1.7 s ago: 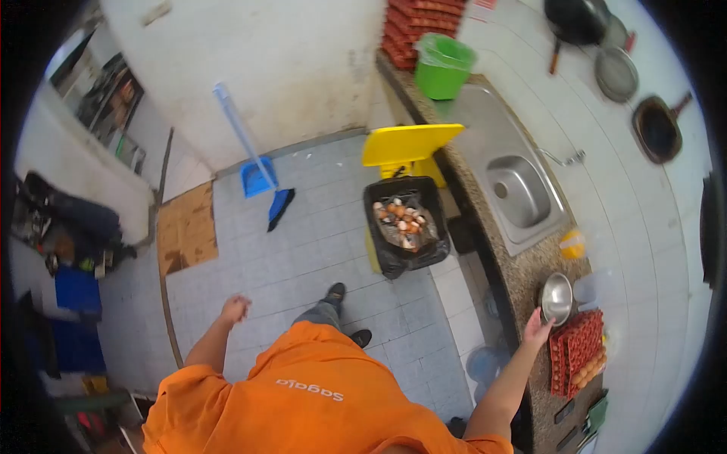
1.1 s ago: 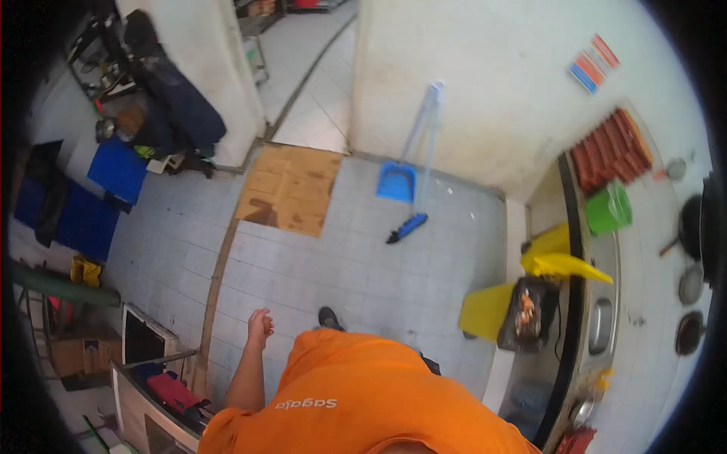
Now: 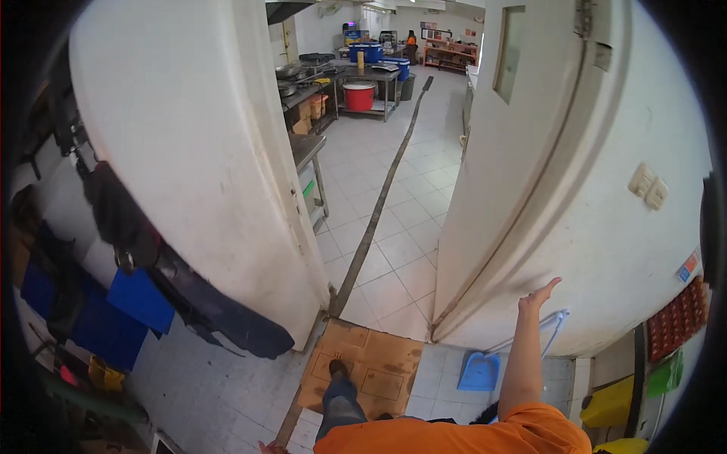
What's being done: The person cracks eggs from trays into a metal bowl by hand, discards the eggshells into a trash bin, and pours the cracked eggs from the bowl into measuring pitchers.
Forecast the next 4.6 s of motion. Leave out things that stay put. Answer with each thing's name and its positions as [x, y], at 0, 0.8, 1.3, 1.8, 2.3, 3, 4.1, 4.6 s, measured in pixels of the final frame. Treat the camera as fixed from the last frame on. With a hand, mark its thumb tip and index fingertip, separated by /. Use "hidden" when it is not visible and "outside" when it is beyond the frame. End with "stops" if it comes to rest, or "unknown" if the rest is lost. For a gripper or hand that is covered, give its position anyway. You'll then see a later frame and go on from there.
brown egg: hidden [370, 206] [391, 122] [376, 113] [366, 109] [357, 104] [359, 71] [367, 97]
left hand: [258, 441]/[275, 440] [369, 194]/[380, 198] [379, 111]/[391, 114] [362, 101]/[376, 104] [358, 103]/[369, 103] [348, 97]/[364, 96] [342, 82]/[347, 58] [353, 87]/[370, 88]
right hand: [557, 277]/[545, 289] [393, 211]/[409, 201] [399, 112]/[403, 113] [373, 120]/[384, 99] [363, 105]/[370, 86] [352, 102]/[360, 84] [381, 83]/[392, 59] [363, 106]/[378, 87]

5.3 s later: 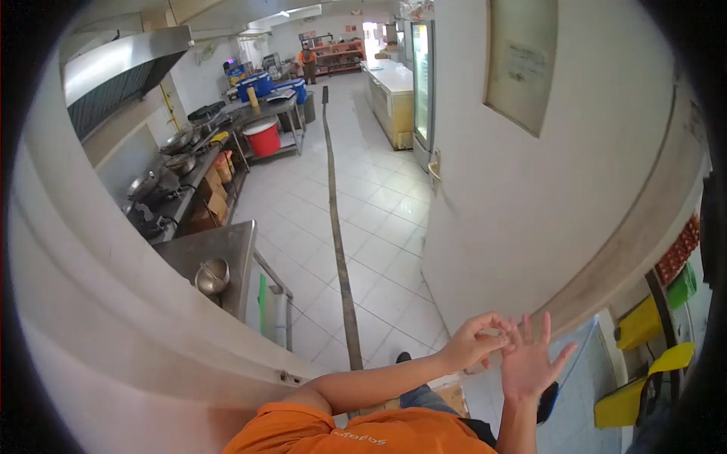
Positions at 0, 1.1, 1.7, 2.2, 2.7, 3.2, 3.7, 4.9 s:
left hand: [504, 339]/[507, 330] outside unknown

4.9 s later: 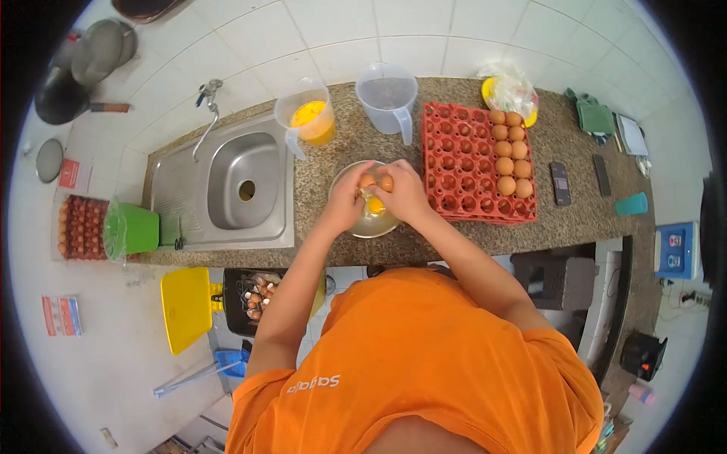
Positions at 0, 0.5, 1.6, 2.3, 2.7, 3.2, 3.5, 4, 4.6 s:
brown egg: [366, 182] hidden [357, 208] hidden hidden [325, 224] [357, 210] [351, 200] [333, 224]
brown egg: [507, 185] [506, 185] [376, 192] [371, 173] [248, 267] hidden hidden hidden hidden
brown egg: [524, 188] [524, 188] [524, 188] [524, 188] [491, 181] [433, 171] [375, 192] [371, 194] [328, 203]
left hand: [359, 195]/[369, 168] [251, 270]/[249, 267] [357, 199]/[359, 187] [357, 181]/[361, 180] [249, 270]/[256, 263] [302, 213]/[325, 207] [359, 199]/[359, 188] [367, 207]/[367, 187] [326, 208]/[336, 199]
right hand: [377, 185]/[381, 172] [505, 199]/[518, 181] [374, 204]/[377, 177] [371, 187]/[379, 171] [512, 178]/[533, 164] [428, 181]/[438, 165] [375, 194]/[377, 186] [381, 204]/[374, 190] [376, 194]/[383, 176]

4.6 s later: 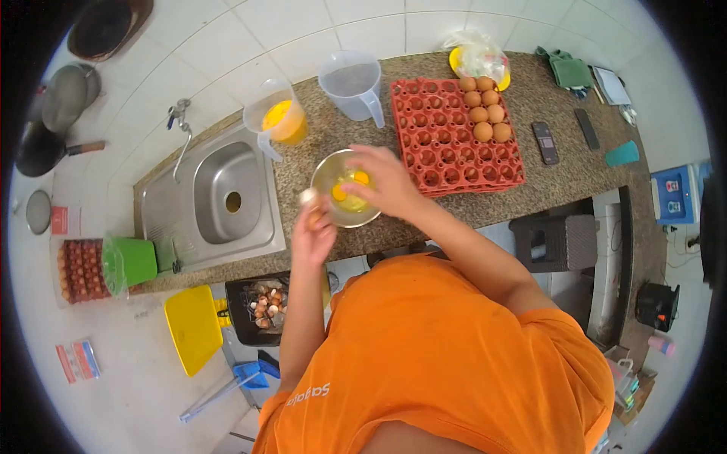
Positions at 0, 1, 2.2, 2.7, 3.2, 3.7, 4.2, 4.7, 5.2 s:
brown egg: [316, 219] [339, 197] [325, 197] [327, 196] [329, 194] [331, 192] [327, 203] [326, 197] [326, 191]
brown egg: [483, 132] [347, 186] [341, 184] hidden hidden hidden hidden hidden hidden
brown egg: [501, 132] [501, 132] [501, 132] [500, 128] [348, 188] [352, 183] [334, 182] hidden hidden
brown egg: [478, 115] [478, 115] [478, 115] [478, 115] [478, 115] [478, 115] [478, 115] [475, 114] [345, 165]
left hand: [307, 205]/[315, 194] [318, 180]/[343, 174] [346, 196]/[336, 172] [263, 308]/[260, 311] [328, 178]/[341, 172] [349, 194]/[349, 177] [324, 181]/[332, 172] [241, 312]/[249, 317] [303, 181]/[326, 172]
right hand: [352, 181]/[356, 161] [348, 199]/[347, 177] [348, 193]/[350, 173] [495, 130]/[511, 112] [349, 194]/[355, 180] [358, 192]/[355, 178] [342, 194]/[344, 168] [478, 114]/[471, 106] [353, 176]/[350, 157]

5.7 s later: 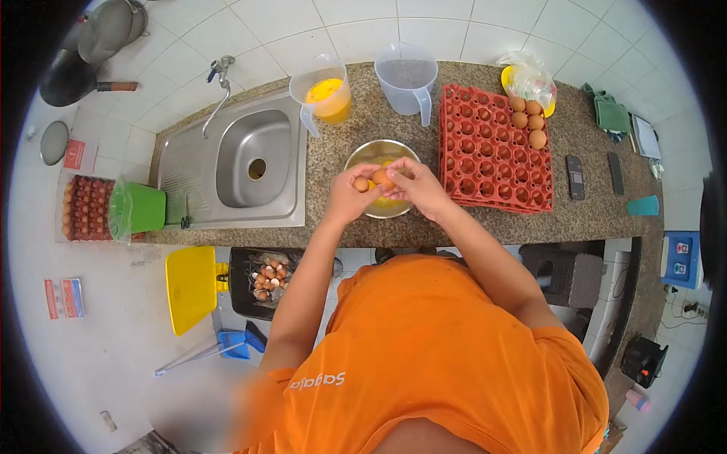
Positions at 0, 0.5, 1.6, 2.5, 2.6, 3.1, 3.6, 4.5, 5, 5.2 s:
brown egg: [360, 184] hidden [361, 183] [359, 158] [360, 160] [317, 208] [272, 260] [373, 181] [367, 183] [360, 178]
brown egg: [537, 138] [537, 138] [392, 166] [377, 150] [379, 151] [315, 192] hidden hidden hidden hidden
brown egg: [519, 119] [519, 119] [519, 119] [519, 119] [519, 119] [519, 119] [519, 118] [395, 170] [387, 178] [385, 168]
left hand: [382, 189]/[380, 170] [370, 184]/[370, 161] [338, 171]/[360, 165] [380, 164]/[380, 146] [379, 164]/[378, 145] [305, 196]/[320, 188] [262, 249]/[266, 243] [355, 164]/[378, 163] [379, 184]/[384, 169] [378, 176]/[376, 163]
right hand: [389, 176]/[383, 171] [402, 178]/[397, 159] [387, 181]/[403, 165] [381, 162]/[382, 155] [382, 164]/[383, 150] [407, 141]/[412, 127] [525, 118]/[521, 104] [396, 181]/[398, 161] [395, 191]/[387, 174] [401, 176]/[396, 159]

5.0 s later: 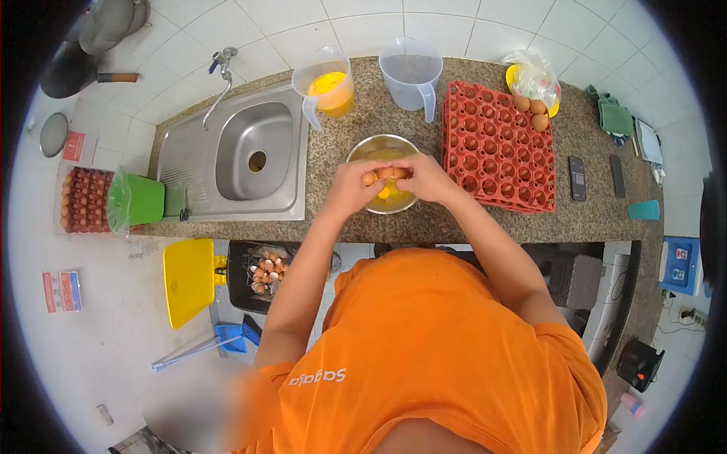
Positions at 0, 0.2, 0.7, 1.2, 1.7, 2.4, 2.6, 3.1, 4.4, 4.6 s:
brown egg: [369, 178] [362, 173] [285, 236] [281, 241] [370, 187] [370, 184] [369, 183] hidden [361, 161] [367, 181]
brown egg: [390, 174] [388, 163] [276, 216] hidden hidden hidden hidden hidden hidden hidden
brown egg: [540, 121] [540, 121] [540, 121] [540, 118] [387, 170] [389, 169] [382, 161] hidden hidden hidden
brown egg: [537, 107] [537, 107] [537, 107] [537, 107] [537, 107] [537, 107] [537, 107] [537, 107] [391, 148] [366, 153]
left hand: [382, 179]/[386, 164] [380, 171]/[378, 158] [272, 224]/[287, 214] [267, 232]/[281, 226] [376, 175]/[378, 162] [378, 177]/[380, 159] [377, 164]/[379, 151] [227, 284]/[234, 280] [381, 158]/[381, 146] [364, 159]/[373, 153]
right hand: [397, 186]/[389, 169] [403, 172]/[399, 154] [469, 115]/[476, 103] [531, 109]/[544, 105] [387, 178]/[387, 163] [400, 176]/[397, 156] [391, 175]/[395, 153] [536, 109]/[535, 93] [402, 161]/[404, 146] [386, 160]/[387, 138]

